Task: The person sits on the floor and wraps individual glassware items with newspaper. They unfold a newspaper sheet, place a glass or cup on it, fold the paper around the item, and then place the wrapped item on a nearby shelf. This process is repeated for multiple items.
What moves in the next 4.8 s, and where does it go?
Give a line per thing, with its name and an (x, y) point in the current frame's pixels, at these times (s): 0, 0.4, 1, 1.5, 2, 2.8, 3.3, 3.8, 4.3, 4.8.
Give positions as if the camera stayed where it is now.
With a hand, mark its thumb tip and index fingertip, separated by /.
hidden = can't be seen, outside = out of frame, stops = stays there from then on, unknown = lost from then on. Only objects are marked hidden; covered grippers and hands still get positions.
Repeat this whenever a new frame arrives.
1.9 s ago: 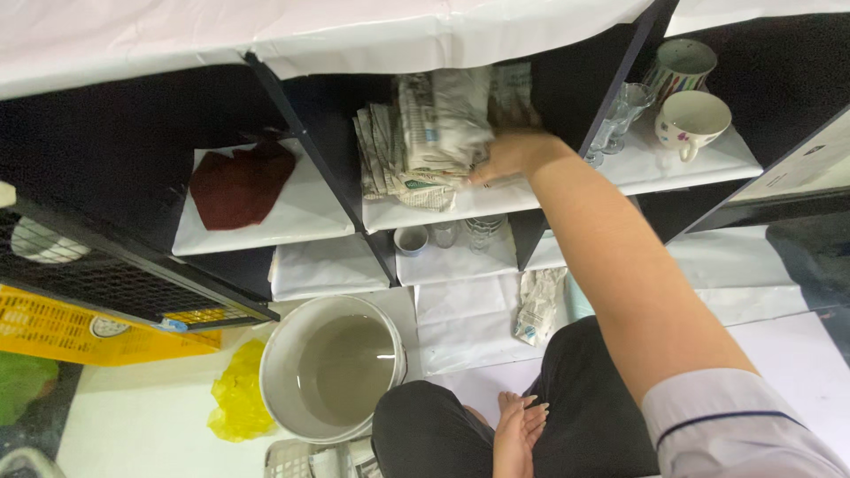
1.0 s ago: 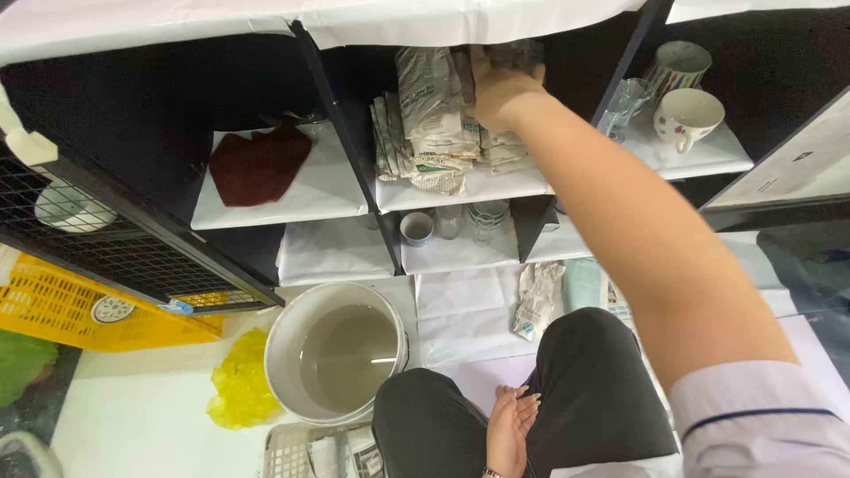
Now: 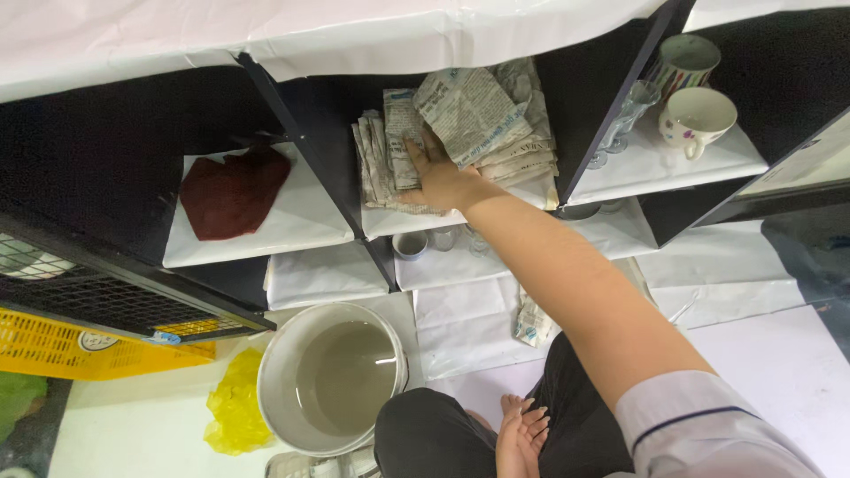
folded newspaper with blue headline: (467, 113) (491, 99) (508, 93) (494, 83) (509, 99) hidden hidden hidden hidden hidden
left hand: (513, 407)/(529, 404) (508, 411)/(523, 401) (524, 410)/(539, 399) (522, 407)/(536, 395) (529, 411)/(543, 402) outside outside (447, 476)/outside (446, 473)/outside (426, 433)/(418, 420)
right hand: (399, 202)/(409, 137) (408, 130)/(420, 94) (500, 133)/(474, 85) (512, 114)/(505, 94) (458, 179)/(462, 161) outside outside outside outside outside

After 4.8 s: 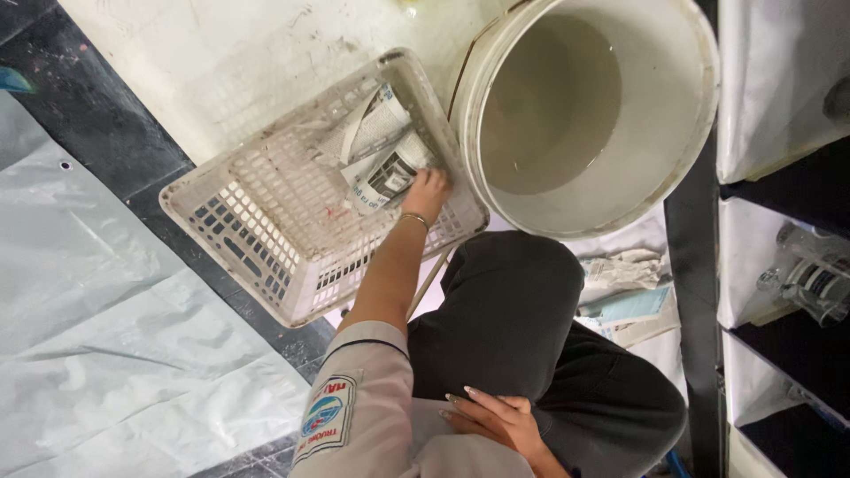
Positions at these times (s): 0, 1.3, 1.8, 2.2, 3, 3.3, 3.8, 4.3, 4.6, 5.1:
newspaper wrapping sheet with blue lettering: (420, 186) hidden outside outside outside outside outside outside outside outside
left hand: (439, 192)/(448, 178) outside outside outside outside outside outside outside outside outside
right hand: (473, 424)/(453, 411) outside outside/(558, 466) outside outside outside outside outside outside outside

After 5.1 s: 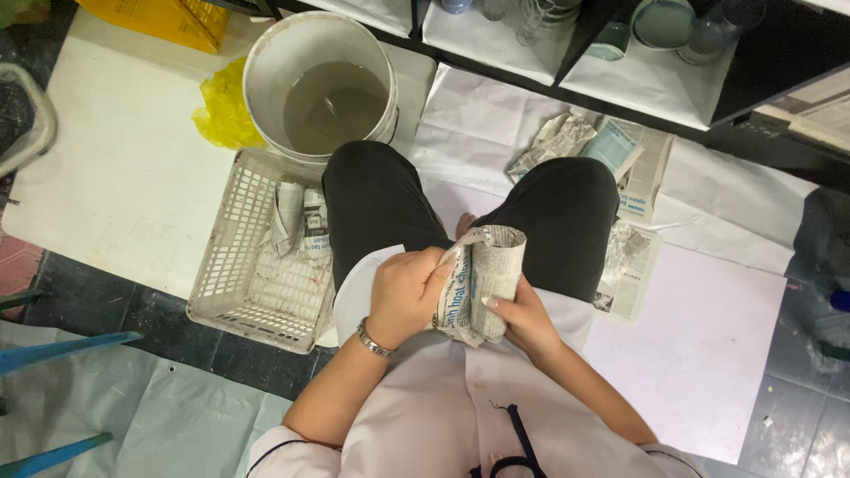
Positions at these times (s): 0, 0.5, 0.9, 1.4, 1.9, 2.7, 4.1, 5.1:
newspaper wrapping sheet with blue lettering: (481, 283) (473, 286) (443, 307) (409, 298) (413, 254) (406, 230) (472, 229) (531, 305)
clear drinking glass: hidden hidden (501, 302) (559, 278) (775, 128) (722, 70) hidden hidden
left hand: (452, 260)/(443, 272) (440, 276)/(431, 288) (394, 290)/(390, 300) (295, 282)/(307, 275) (338, 265)/(341, 256) (355, 238)/(360, 244) (398, 255)/(412, 252) (509, 311)/(522, 260)
right hand: (488, 300)/(485, 258) (491, 291)/(476, 262) (493, 293)/(479, 262) (527, 281)/(520, 250) (630, 187)/(690, 150) (661, 118)/(708, 117) (498, 271)/(495, 254) (572, 345)/(571, 322)

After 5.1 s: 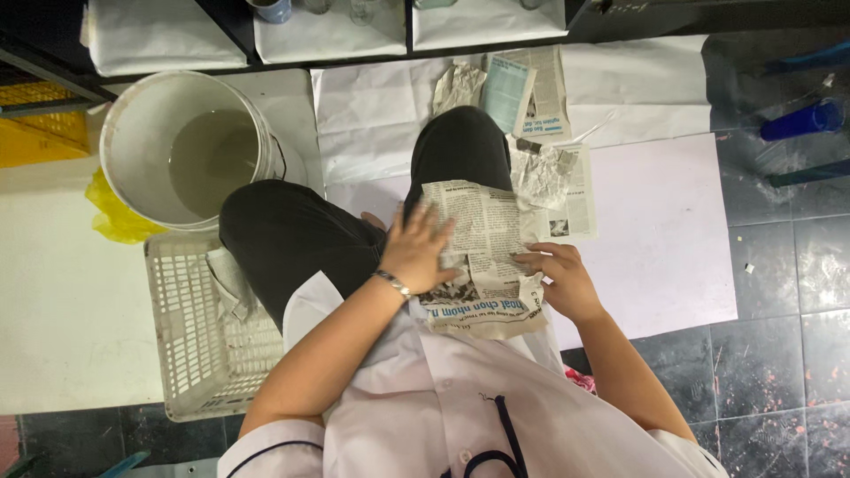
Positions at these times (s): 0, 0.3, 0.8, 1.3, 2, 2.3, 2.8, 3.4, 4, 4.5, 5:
newspaper wrapping sheet with blue lettering: (478, 259) (473, 252) (483, 228) (472, 236) (461, 232) (460, 232) (459, 228) (457, 228) (455, 228) (462, 227) (465, 236)
left hand: (459, 274)/(454, 221) (449, 272)/(430, 212) (419, 308)/(434, 257) (428, 243)/(424, 244) (414, 236)/(412, 234) (412, 235)/(409, 222) (414, 221)/(388, 187) (501, 260)/(499, 211) (500, 269)/(492, 213) (464, 246)/(442, 192) (410, 225)/(412, 213)
right hand: (531, 279)/(520, 260) (527, 291)/(525, 281) (542, 263)/(542, 259) (527, 244)/(524, 237) (527, 249)/(525, 249) (509, 238)/(510, 224) (512, 218)/(517, 204) (516, 263)/(545, 223) (517, 238)/(515, 218) (474, 229)/(479, 197) (508, 227)/(527, 205)

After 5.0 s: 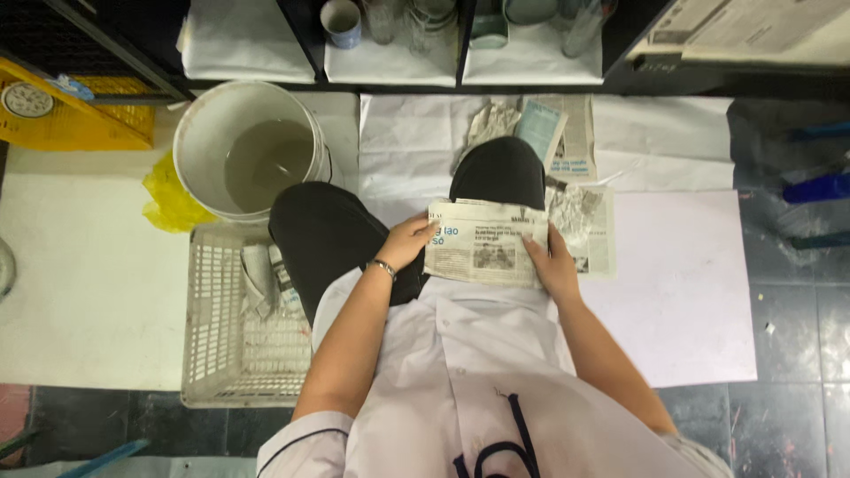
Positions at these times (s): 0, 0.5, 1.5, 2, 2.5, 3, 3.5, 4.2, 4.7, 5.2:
newspaper wrapping sheet with blue lettering: (486, 243) (481, 247) (478, 266) (478, 250) (476, 247) (480, 240) (486, 264) (450, 265) (440, 242) (429, 176)
left hand: (436, 225)/(438, 216) (447, 242)/(448, 242) (437, 248)/(449, 239) (411, 234)/(424, 234) (452, 262)/(436, 212) (457, 271)/(465, 221) (456, 267)/(457, 257) (413, 240)/(401, 257) (388, 236)/(394, 250) (344, 265)/(354, 256)
right hand: (529, 238)/(547, 221) (516, 261)/(550, 199) (504, 248)/(495, 239) (511, 235)/(499, 232) (513, 231)/(496, 226) (490, 242)/(479, 200) (482, 216)/(481, 211) (481, 255)/(486, 258) (494, 245)/(481, 208) (476, 169)/(470, 155)

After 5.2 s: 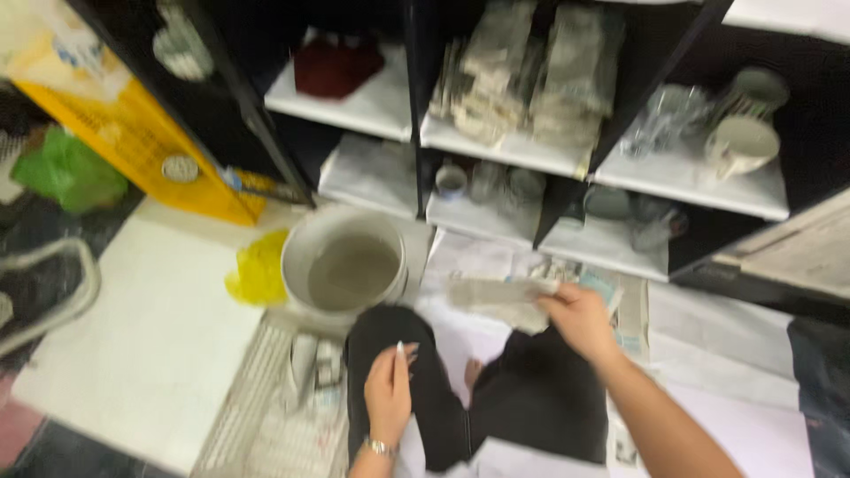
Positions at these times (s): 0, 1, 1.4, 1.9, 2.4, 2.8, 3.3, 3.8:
newspaper wrapping sheet with blue lettering: (502, 300) (483, 36) (431, 38) hidden hidden hidden hidden hidden
glass wrapped in newspaper with dark photo: (328, 374) (328, 374) (328, 374) (328, 374) (328, 374) (314, 330) (307, 338) (277, 356)
left hand: (402, 358)/(410, 351) (402, 339)/(402, 336) (395, 337)/(394, 337) (310, 386)/(300, 388) (339, 387)/(328, 389) (345, 353)/(315, 348) (336, 360)/(318, 364) (291, 396)/(302, 361)
right hand: (539, 303)/(535, 289) (469, 98)/(480, 45) (424, 172)/(413, 155) (325, 322)/(314, 317) (323, 329)/(316, 326) (324, 323)/(320, 323) (321, 325)/(316, 325) (330, 322)/(321, 318)

